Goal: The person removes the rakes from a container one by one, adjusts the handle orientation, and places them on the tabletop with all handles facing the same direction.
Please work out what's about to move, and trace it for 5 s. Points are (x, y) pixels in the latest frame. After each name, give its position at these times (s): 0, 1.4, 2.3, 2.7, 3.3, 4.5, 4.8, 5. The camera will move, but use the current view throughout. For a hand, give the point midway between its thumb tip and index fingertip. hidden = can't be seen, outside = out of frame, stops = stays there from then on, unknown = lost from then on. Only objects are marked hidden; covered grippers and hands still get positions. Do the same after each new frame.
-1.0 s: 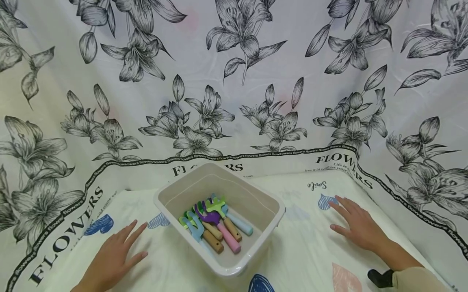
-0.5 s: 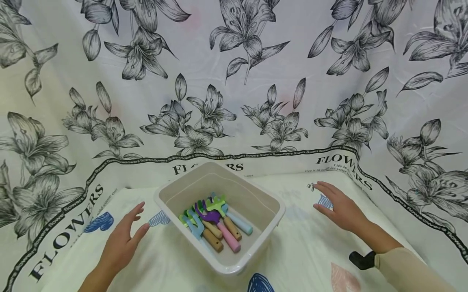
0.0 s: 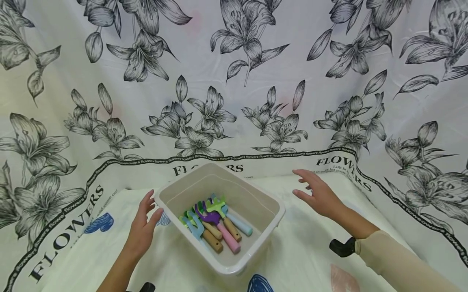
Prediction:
light green rake with wooden handle: (224, 218) (224, 218) (224, 218) (224, 218) (224, 218) (206, 201) (198, 194) (195, 185)
left hand: (151, 199) (161, 199) stops
right hand: (289, 182) (211, 174) (200, 202) (204, 214) (207, 227) (204, 189) (204, 177) (206, 169)

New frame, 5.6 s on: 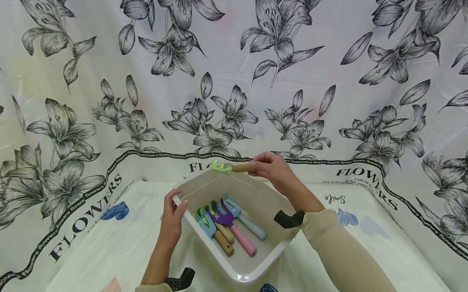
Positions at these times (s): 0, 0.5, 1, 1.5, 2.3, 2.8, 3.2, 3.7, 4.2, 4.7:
light green rake with wooden handle: (233, 169) (261, 161) (288, 183) (297, 198) stops
right hand: (247, 164) (272, 167) (288, 187) (296, 204) (299, 209) (301, 209) (299, 210) (299, 192) (292, 169) (271, 156)

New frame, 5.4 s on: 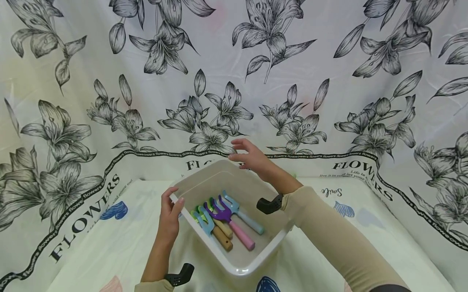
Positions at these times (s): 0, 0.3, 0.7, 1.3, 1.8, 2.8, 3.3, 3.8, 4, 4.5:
purple rake with pink handle: (233, 224) (233, 224) (233, 224) (233, 224) (233, 224) (221, 212) (220, 200) (225, 186) (230, 182) (246, 172)
right hand: (225, 150) (214, 156) (209, 173) (209, 209) (213, 225) (206, 211) (208, 199) (220, 177) (229, 173) (258, 168)

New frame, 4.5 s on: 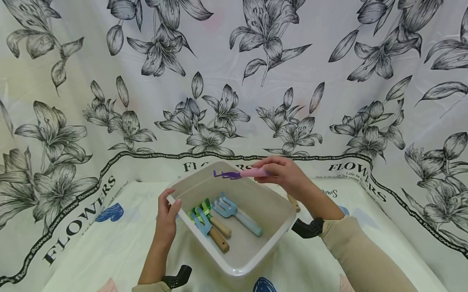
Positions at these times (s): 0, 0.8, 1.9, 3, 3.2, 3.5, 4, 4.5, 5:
purple rake with pink handle: (243, 174) (279, 172) (314, 196) stops
right hand: (255, 169) (293, 172) (313, 201) (318, 213) (319, 213) (319, 213) (317, 213) (307, 190) (281, 165)

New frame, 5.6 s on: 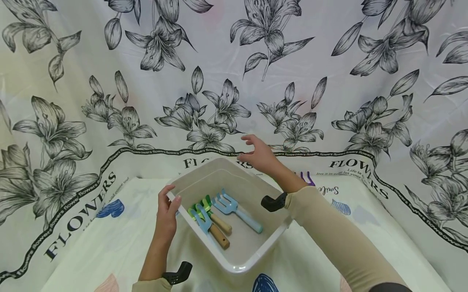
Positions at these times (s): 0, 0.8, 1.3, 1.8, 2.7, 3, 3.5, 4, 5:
all light blue rake: (238, 212) (238, 212) (238, 212) (238, 212) (215, 201) (219, 192) (221, 181) (220, 175) (246, 167)
right hand: (234, 147) (211, 186) (217, 204) (222, 224) (202, 206) (205, 192) (210, 177) (212, 170) (254, 160)

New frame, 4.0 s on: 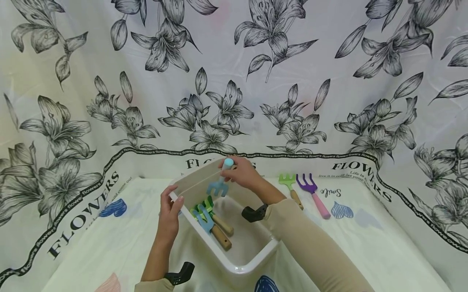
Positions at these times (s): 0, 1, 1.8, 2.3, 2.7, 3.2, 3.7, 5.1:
all light blue rake: (223, 176) (249, 168) (287, 170) (308, 178) (327, 182) (341, 189) (345, 194) (335, 196)
right hand: (215, 170) (257, 161) (299, 168) (317, 177) (332, 182) (345, 189) (355, 202) (347, 206)

